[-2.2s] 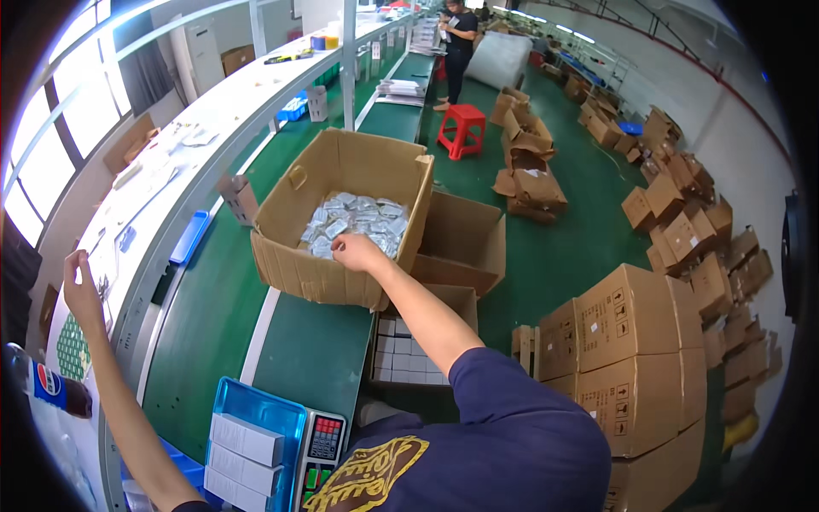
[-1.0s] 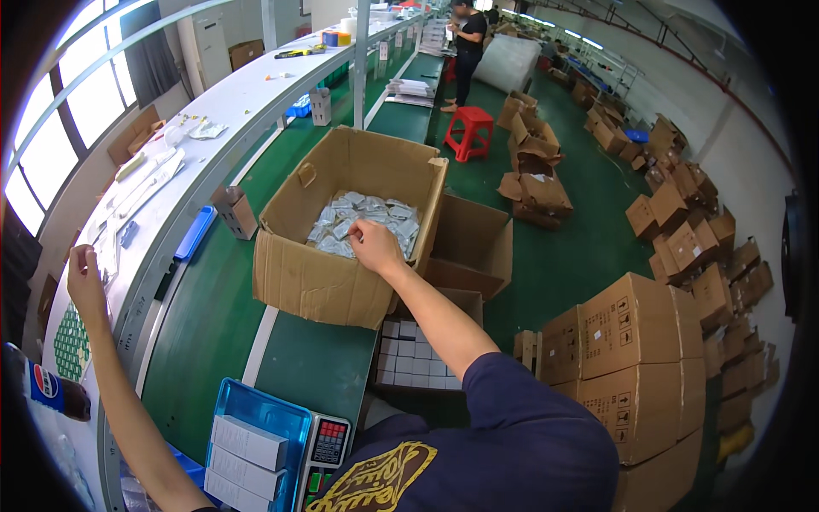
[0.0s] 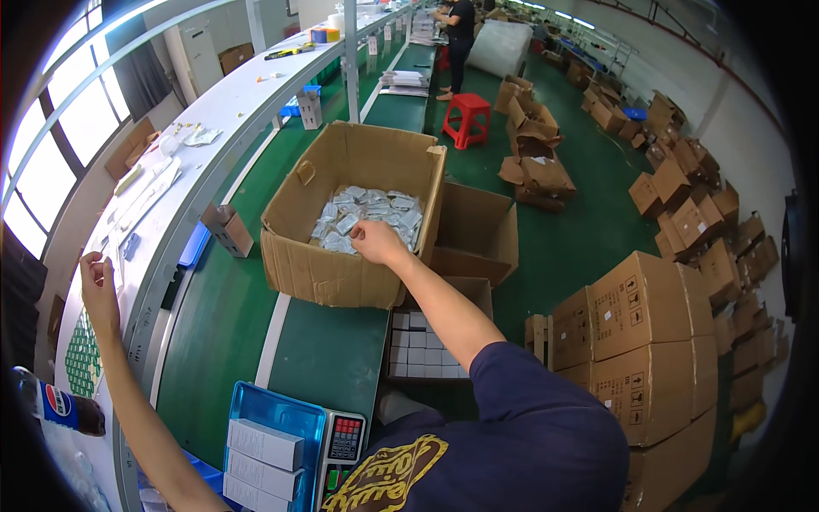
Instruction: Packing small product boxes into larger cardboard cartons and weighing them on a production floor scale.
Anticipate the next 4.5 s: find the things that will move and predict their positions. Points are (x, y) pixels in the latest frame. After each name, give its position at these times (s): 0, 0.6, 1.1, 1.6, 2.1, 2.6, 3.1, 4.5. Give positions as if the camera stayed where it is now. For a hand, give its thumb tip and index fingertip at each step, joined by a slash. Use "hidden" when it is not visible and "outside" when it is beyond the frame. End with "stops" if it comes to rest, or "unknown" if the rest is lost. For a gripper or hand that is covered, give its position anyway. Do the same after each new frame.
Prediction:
left hand: (105, 260)/(100, 255) (106, 260)/(105, 262) (107, 260)/(106, 263) (109, 260)/(107, 264) (108, 260)/(108, 267) (107, 261)/(107, 269) (107, 263)/(108, 271) (198, 357)/(177, 353)
right hand: (356, 241)/(356, 237) (355, 239)/(355, 237) (354, 240)/(355, 237) (354, 245)/(355, 243) (352, 244)/(355, 242) (353, 242)/(355, 241) (353, 241)/(356, 239) (368, 286)/(359, 277)

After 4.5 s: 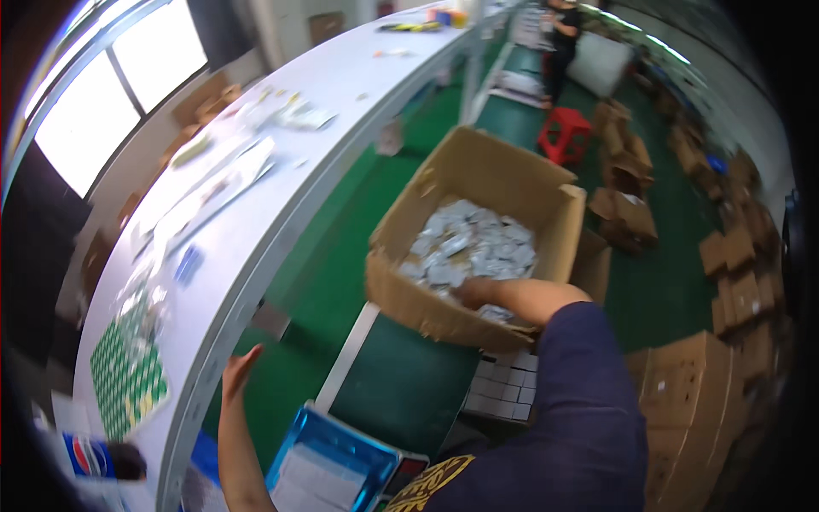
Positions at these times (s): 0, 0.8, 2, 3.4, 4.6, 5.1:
small white product box: (270, 320) (317, 321) (422, 503) (417, 487) (336, 448) (336, 448)
small clear plastic accessory packet: hidden (491, 265) (421, 499) hidden hidden hidden
left hand: (259, 351)/(234, 334) (329, 346)/(281, 310) outside/(388, 493) (389, 475)/(372, 456) (343, 500)/(314, 468) (345, 500)/(320, 475)
right hand: (465, 308)/(457, 293) (507, 262)/(503, 248) outside/(437, 489) (412, 483)/(406, 444) (377, 380)/(373, 345) (478, 260)/(474, 242)

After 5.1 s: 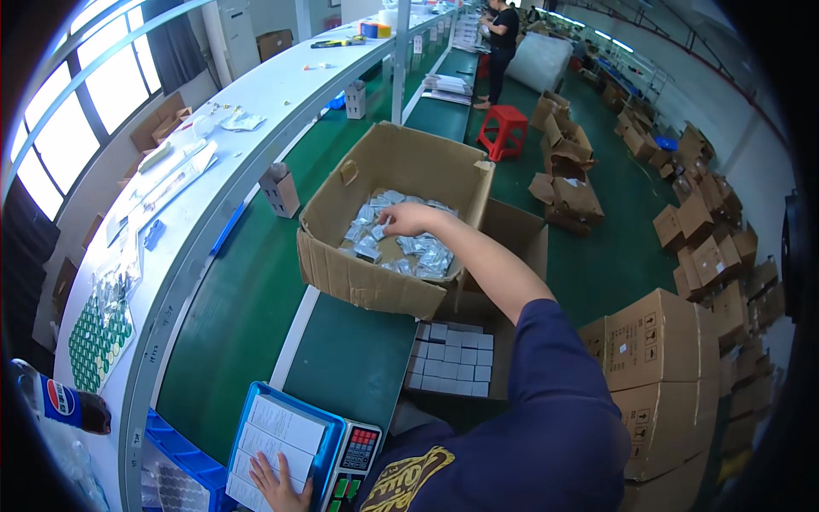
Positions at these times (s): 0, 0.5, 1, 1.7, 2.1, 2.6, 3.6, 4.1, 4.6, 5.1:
small white product box: (279, 191) (279, 191) (279, 191) (279, 191) (279, 191) (279, 191) (279, 191) (248, 253) (247, 261) (288, 403)
small clear plastic accessory packet: hidden hidden hidden (394, 235) (389, 235) (392, 236) (391, 249) (385, 250) (384, 244) (308, 376)
left hand: (309, 481)/(280, 456) (293, 481)/(263, 465) (212, 443)/(190, 429) (118, 266)/(113, 258) (112, 267)/(107, 263) (112, 263)/(109, 263) (239, 294)/(229, 289) (239, 271)/(229, 282) (258, 305)/(231, 282) (332, 397)/(283, 370)
right hand: (386, 236)/(383, 223) (403, 296)/(396, 285) (376, 237)/(373, 231) (393, 236)/(396, 224) (386, 242)/(396, 229) (388, 238)/(396, 237) (395, 254)/(398, 241) (393, 254)/(395, 242) (395, 244)/(400, 232) (316, 383)/(324, 374)

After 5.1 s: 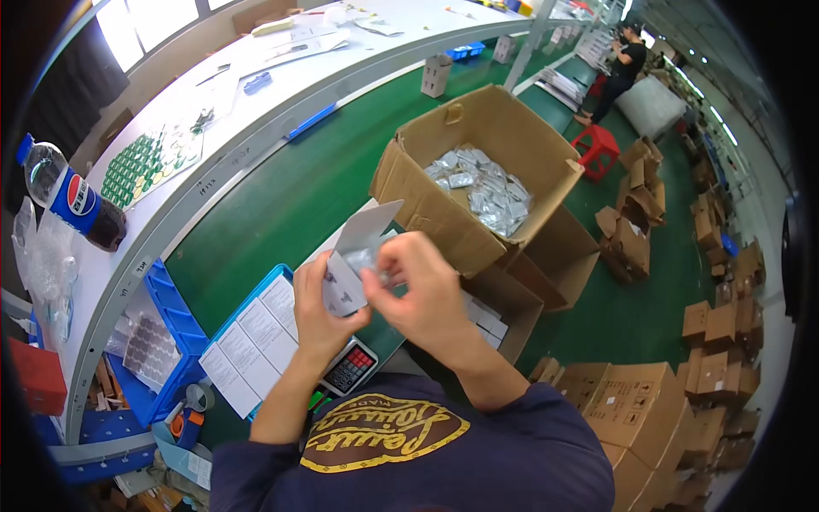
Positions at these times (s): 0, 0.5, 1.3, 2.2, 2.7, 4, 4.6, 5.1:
small white product box: (348, 271) (416, 390) (426, 408) (405, 405) (310, 366) (245, 351) (245, 351) (203, 415)
small clear plastic accessory packet: (367, 262) (375, 344) hidden hidden hidden hidden hidden hidden
left hand: (363, 302)/(332, 254) (357, 382)/(322, 325) (377, 360)/(366, 329) (377, 374)/(353, 323) (283, 335)/(276, 321) (182, 372)/(178, 367) (217, 360)/(208, 353) (201, 422)/(175, 409)
right hand: (370, 274)/(384, 266) (400, 383)/(399, 326) (381, 355)/(370, 342) (391, 363)/(372, 348) (378, 383)/(372, 339) (391, 354)/(383, 344) (280, 356)/(274, 331) (304, 314)/(304, 276)

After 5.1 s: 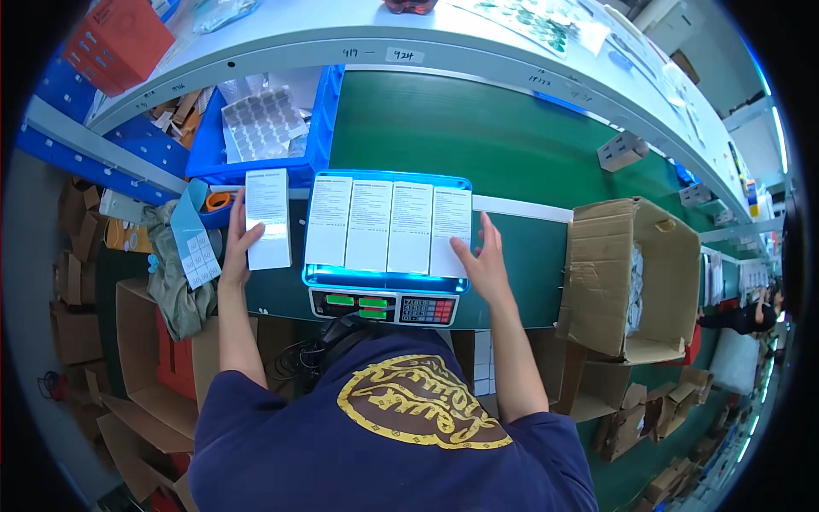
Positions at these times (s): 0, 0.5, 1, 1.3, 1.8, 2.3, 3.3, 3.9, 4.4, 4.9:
small white product box: (450, 232) (449, 230) (459, 247) (555, 362) (522, 401) hidden hidden hidden hidden hidden
small white product box: (267, 219) (292, 215) (293, 222) (379, 266) hidden hidden hidden hidden hidden hidden
small white product box: (329, 221) (330, 218) (332, 225) (420, 289) hidden hidden hidden hidden hidden hidden
small white product box: (369, 225) (370, 223) (376, 232) (480, 323) hidden hidden hidden hidden hidden hidden
small white product box: (409, 228) (410, 227) (420, 241) (528, 348) hidden hidden hidden hidden hidden hidden
left hand: (263, 225)/(245, 189) (290, 217)/(282, 197) (266, 183)/(264, 194) (289, 272)/(301, 219) (491, 438)/(506, 437) (491, 359)/(485, 357) (501, 335)/(497, 322) (515, 334)/(505, 341) (526, 357)/(515, 346) (526, 365)/(527, 350)
right hand: (458, 238)/(486, 211) (453, 228)/(465, 219) (471, 239)/(475, 239) (559, 387)/(562, 363) (520, 427)/(529, 418) (498, 378)/(489, 369) (524, 374)/(521, 375) (517, 361)/(517, 357) (514, 381)/(515, 365) (520, 377)/(510, 375)

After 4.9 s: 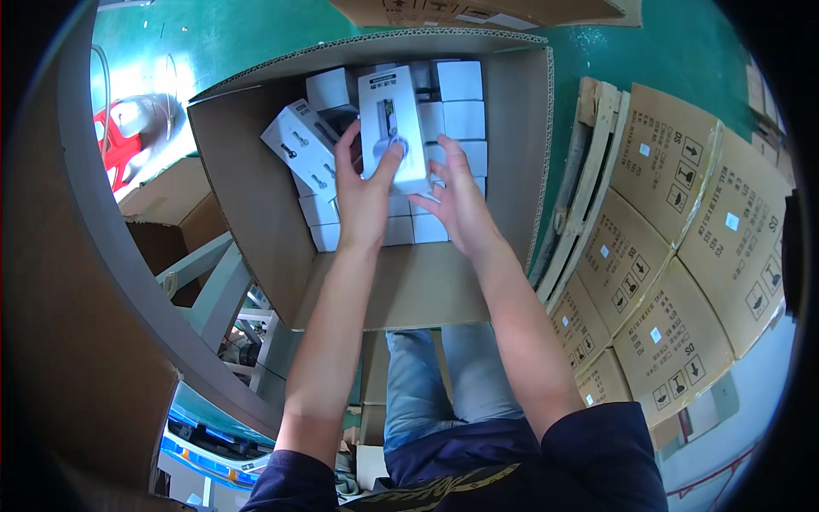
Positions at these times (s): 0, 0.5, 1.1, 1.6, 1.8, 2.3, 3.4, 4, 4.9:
left hand: (396, 147)/(361, 124) (348, 161)/(285, 156) (327, 150)/(309, 145) (346, 133)/(337, 117) (352, 135)/(339, 112) (349, 185)/(336, 158) (288, 235)/(270, 232) (299, 250)/(283, 244) (332, 343)/(323, 327)
right hand: (440, 151)/(442, 142) (423, 84)/(464, 83) (410, 196)/(433, 164) (374, 107)/(393, 89) (363, 82)/(395, 72) (376, 111)/(356, 84) (399, 226)/(371, 220) (389, 309)/(371, 331) (401, 321)/(421, 272)

